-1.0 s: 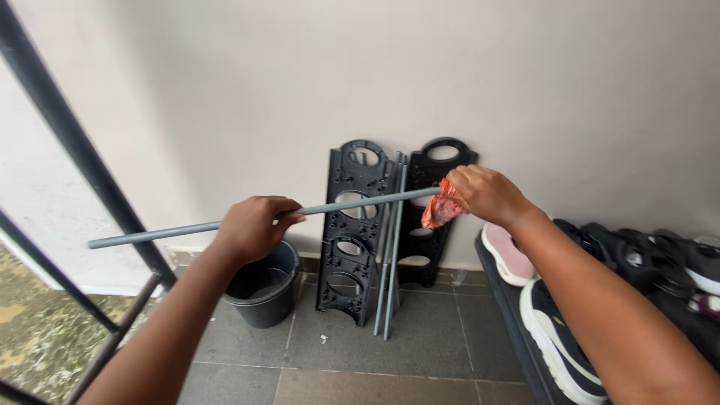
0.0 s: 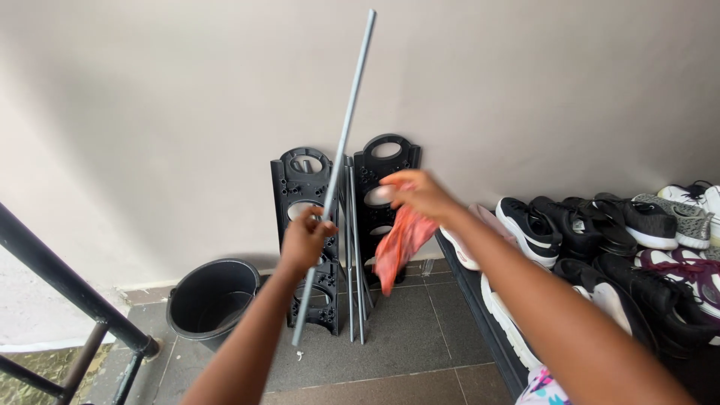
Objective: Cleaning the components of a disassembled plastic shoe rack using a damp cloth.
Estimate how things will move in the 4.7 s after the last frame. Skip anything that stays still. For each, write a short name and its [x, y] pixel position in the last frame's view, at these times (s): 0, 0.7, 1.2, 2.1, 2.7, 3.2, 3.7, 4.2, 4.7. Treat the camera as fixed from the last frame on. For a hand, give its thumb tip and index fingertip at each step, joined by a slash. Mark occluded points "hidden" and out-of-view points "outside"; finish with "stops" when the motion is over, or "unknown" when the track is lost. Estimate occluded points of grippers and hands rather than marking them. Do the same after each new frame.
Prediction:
grey metal rod: [334, 180] [336, 207] [341, 219] [337, 219] [306, 248] stops
orange patterned cloth: [403, 242] [353, 271] [358, 275] [357, 272] [309, 255] [242, 248] [186, 222] [137, 235] [98, 283]
left hand: [329, 223]/[328, 217] [346, 264]/[347, 259] [353, 272]/[348, 256] [350, 280]/[338, 259] [295, 243]/[298, 248] [205, 222]/[208, 235] [138, 208]/[133, 217] [114, 241]/[126, 257] [30, 221]/[56, 214]
right hand: [388, 193]/[385, 182] [342, 243]/[349, 247] [347, 252]/[354, 254] [345, 241]/[353, 243] [304, 230]/[302, 231] [266, 231]/[268, 232] [221, 198]/[219, 200] [146, 164]/[160, 175] [68, 202]/[52, 227]

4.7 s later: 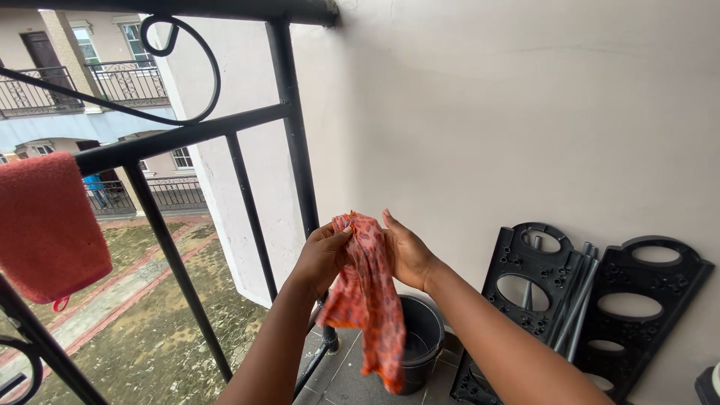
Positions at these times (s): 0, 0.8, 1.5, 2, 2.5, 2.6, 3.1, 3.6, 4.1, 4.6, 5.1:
grey metal rod: [571, 321] [571, 321] [571, 321] [571, 321] [571, 321] [571, 321] [571, 321] [599, 300] [601, 299] [598, 310] [620, 286]
orange patterned cloth: [364, 287] [155, 218] [136, 200] [124, 194] hidden hidden hidden hidden hidden hidden hidden
black plastic rack side panel: [520, 318] [520, 318] [520, 318] [520, 318] [520, 318] [520, 318] [520, 318] [520, 318] [525, 304] [503, 320] [482, 323]
left hand: [346, 226]/[358, 225] [89, 138]/[100, 143] [87, 159]/[82, 167] [92, 159]/[81, 159] [206, 167]/[205, 167] [308, 172]/[309, 173] [471, 260]/[470, 258] [491, 272]/[486, 265] [499, 260]/[489, 253] [472, 285]/[460, 280] [456, 300]/[441, 287]
right hand: [374, 222]/[353, 234] [154, 138]/[165, 141] [78, 145]/[92, 145] [139, 178]/[136, 153] [460, 220]/[460, 202] [501, 235]/[502, 218] [582, 287]/[587, 285] [574, 283]/[579, 293] [572, 289]/[579, 297] [565, 296]/[570, 298] [550, 249]/[547, 247]

